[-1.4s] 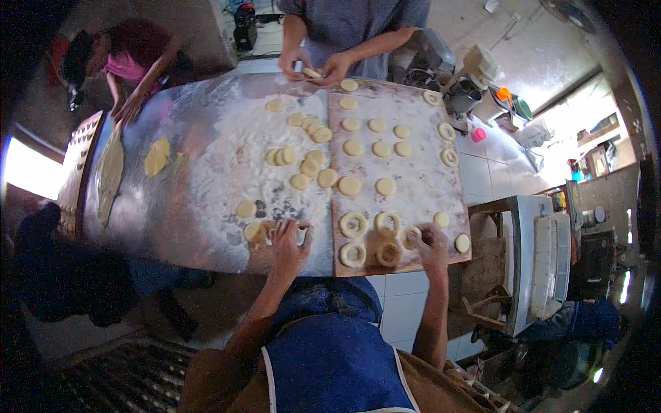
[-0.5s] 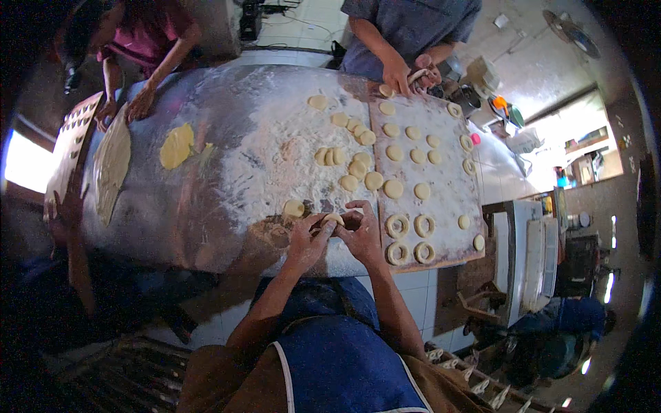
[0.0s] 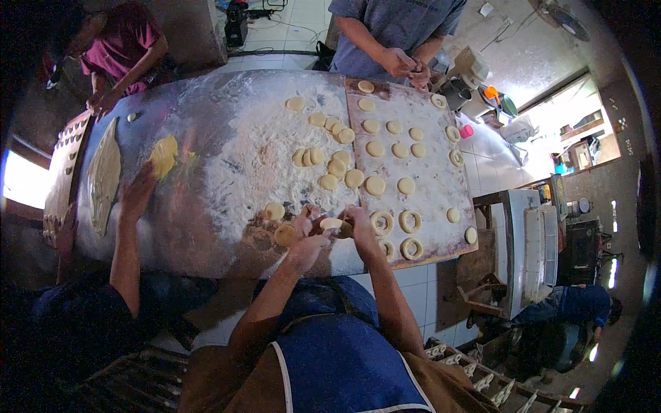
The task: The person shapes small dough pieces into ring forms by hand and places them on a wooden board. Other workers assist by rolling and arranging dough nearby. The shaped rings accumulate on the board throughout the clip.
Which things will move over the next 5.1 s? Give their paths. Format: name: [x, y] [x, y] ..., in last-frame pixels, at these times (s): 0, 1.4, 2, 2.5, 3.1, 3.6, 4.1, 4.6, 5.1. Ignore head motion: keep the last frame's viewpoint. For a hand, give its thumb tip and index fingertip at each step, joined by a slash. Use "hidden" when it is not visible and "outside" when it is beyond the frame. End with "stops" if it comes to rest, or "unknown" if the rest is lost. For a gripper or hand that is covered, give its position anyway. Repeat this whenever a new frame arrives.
pale dough piece: [330, 224] [429, 250] [438, 243] stops
pale dough piece: [452, 215] [452, 215] [452, 215] [423, 222] [336, 234] [329, 245] [362, 232] [390, 219] [424, 235]
left hand: [326, 232]/[318, 215] [418, 229]/[417, 237] [433, 237]/[425, 228] [318, 245]/[311, 243] [330, 241]/[326, 232] [324, 244]/[315, 227] [343, 227]/[340, 230] [380, 213]/[385, 223] [406, 211]/[408, 214]
right hand: [345, 218]/[341, 216] [443, 242]/[419, 249] [446, 235]/[460, 222] [410, 225]/[414, 218] [339, 242]/[343, 232] [332, 250]/[329, 229] [357, 223]/[347, 235] [399, 221]/[391, 238] [438, 226]/[419, 240]

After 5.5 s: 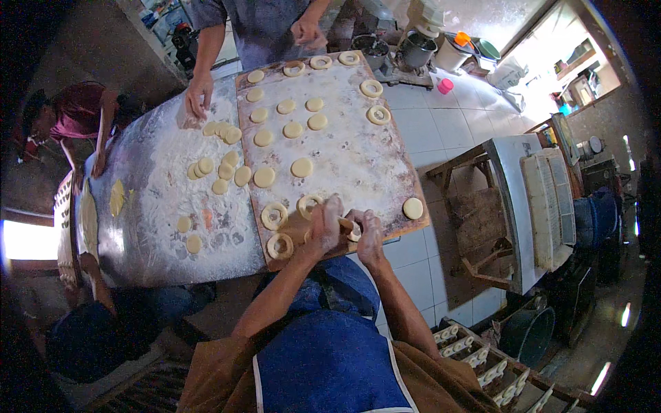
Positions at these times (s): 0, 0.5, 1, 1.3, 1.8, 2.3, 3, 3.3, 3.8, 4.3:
pale dough piece: [348, 225] [345, 193] stops
pale dough piece: [413, 209] [410, 206] [413, 209] [383, 216] [244, 211] [225, 232] [267, 222] [286, 217] [328, 219] [369, 220]
left hand: [334, 199]/[337, 204] [339, 184]/[332, 176] [274, 221]/[268, 216] [203, 263]/[202, 263] [213, 241]/[212, 236] [222, 234]/[225, 226] [245, 211]/[253, 213] [267, 200]/[278, 206] [314, 196]/[320, 206] [360, 194]/[364, 207]
right hand: [354, 212]/[345, 222] [396, 209]/[410, 190] [410, 210]/[420, 201] [374, 218]/[382, 207] [246, 216]/[251, 205] [230, 239]/[233, 217] [267, 208]/[265, 212] [287, 204]/[288, 215] [333, 202]/[327, 222] [385, 209]/[365, 218]

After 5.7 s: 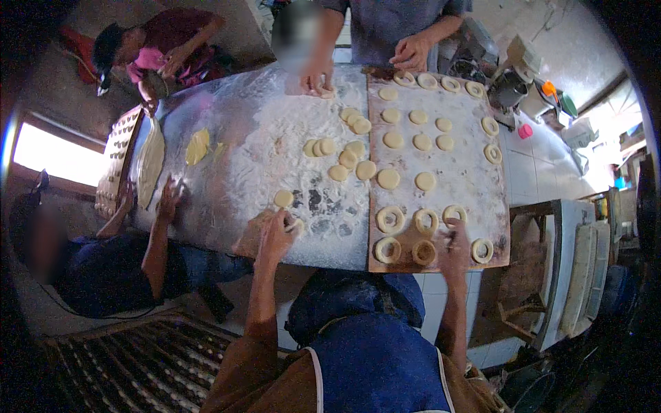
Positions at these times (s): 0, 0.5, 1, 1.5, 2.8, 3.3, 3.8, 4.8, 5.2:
pale dough piece: [292, 222] [306, 221] [286, 225] [326, 218] [487, 219] stops
pale dough piece: [424, 181] [424, 181] [424, 181] [424, 181] [424, 181] [424, 181] [416, 189] [330, 209] [360, 204]
pale dough piece: [388, 179] [388, 179] [388, 179] [388, 179] [388, 179] [388, 179] [350, 197] [293, 211] [293, 211]
left hand: [297, 228]/[289, 218] [304, 223]/[302, 219] [289, 230]/[282, 213] [312, 202]/[319, 201] [480, 200]/[473, 200] [430, 190]/[426, 179] [355, 200]/[348, 190] [332, 210]/[331, 195] [348, 204]/[349, 188]
right hand: [438, 237]/[446, 225] [308, 230]/[309, 217] [293, 211]/[293, 201] [339, 203]/[332, 213] [485, 231]/[497, 223] [459, 208]/[466, 195] [410, 193]/[412, 185] [343, 217]/[345, 197] [399, 188]/[376, 205]

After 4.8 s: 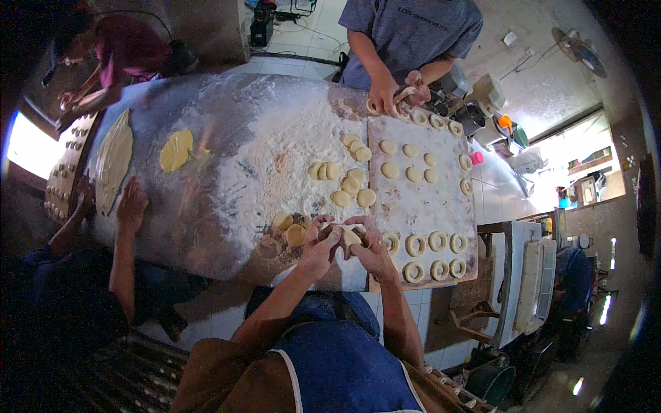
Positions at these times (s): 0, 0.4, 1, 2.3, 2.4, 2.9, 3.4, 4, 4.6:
pale dough piece: [349, 237] [378, 234] [430, 245] [467, 266] [470, 268] stops
pale dough piece: [295, 235] [295, 235] [295, 235] [295, 235] [295, 235] [290, 235] [321, 239] [322, 240] hidden
left hand: [339, 235]/[335, 220] [358, 231]/[356, 215] [419, 221]/[420, 229] [465, 268]/[464, 260] [465, 268]/[465, 260] [289, 237]/[277, 231] [317, 243]/[314, 235] [320, 252]/[317, 227] [370, 219]/[370, 224]
right hand: [351, 243]/[353, 223] [403, 218]/[379, 232] [441, 237]/[423, 245] [466, 272]/[475, 267] [467, 270]/[477, 265] [463, 258]/[470, 249] [322, 248]/[324, 231] [344, 224]/[332, 221] [386, 225]/[372, 240]

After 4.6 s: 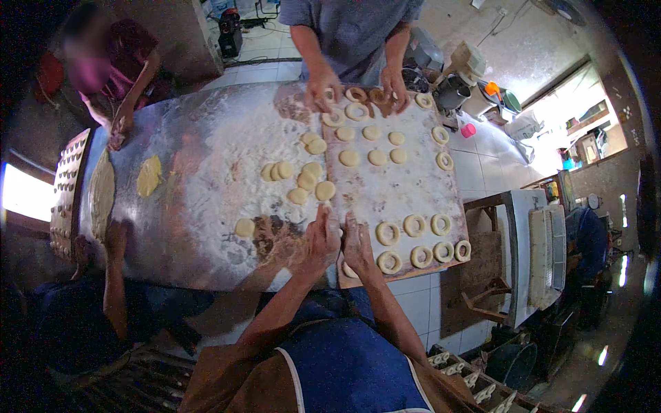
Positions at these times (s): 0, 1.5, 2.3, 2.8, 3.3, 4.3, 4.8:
pale dough piece: [325, 190] [325, 190] [327, 195] [307, 224] [288, 241] [329, 235] [357, 233]
left hand: [325, 213]/[329, 217] [452, 214]/[444, 202] [320, 200]/[315, 191] [304, 227]/[302, 225] [288, 256]/[283, 227] [310, 212]/[324, 220] [337, 218]/[342, 216]
right hand: [347, 216]/[338, 233] [461, 228]/[469, 221] [422, 228]/[425, 217] [309, 229]/[311, 214] [305, 227]/[298, 221] [342, 219]/[330, 232] [359, 230]/[357, 229]

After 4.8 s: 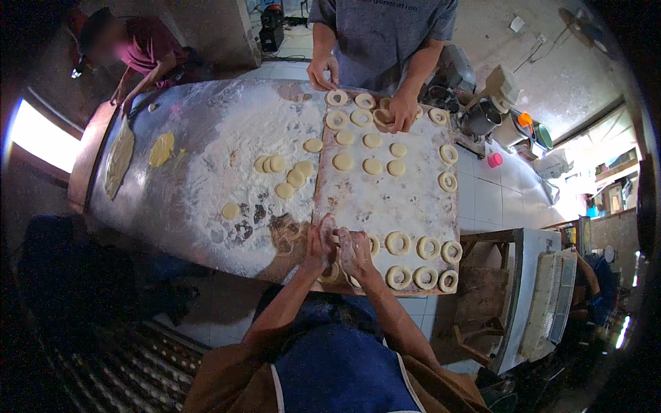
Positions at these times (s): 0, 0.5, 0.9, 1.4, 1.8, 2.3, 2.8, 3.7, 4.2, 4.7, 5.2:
pale dough piece: [335, 237] [337, 202] [334, 205] stops
pale dough piece: [229, 211] [229, 211] [229, 211] [238, 215] [244, 212] [250, 216] [285, 219] [347, 229] [367, 231] [362, 207] [362, 207]
left hand: [321, 220]/[330, 219] [315, 190]/[313, 195] [325, 203]/[315, 191] [245, 219]/[238, 209] [243, 218]/[244, 213] [250, 219]/[247, 206] [277, 206]/[282, 203] [323, 211]/[335, 213] [346, 207]/[351, 215] [297, 203]/[285, 189] [276, 208]/[278, 190]
right hand: [337, 236]/[337, 234] [339, 213]/[347, 202] [338, 215]/[351, 194] [280, 219]/[285, 203] [254, 221]/[260, 208] [263, 202]/[261, 198] [307, 197]/[292, 215] [349, 224]/[341, 225] [373, 222]/[367, 230] [374, 232]/[393, 210] [305, 224]/[308, 205]

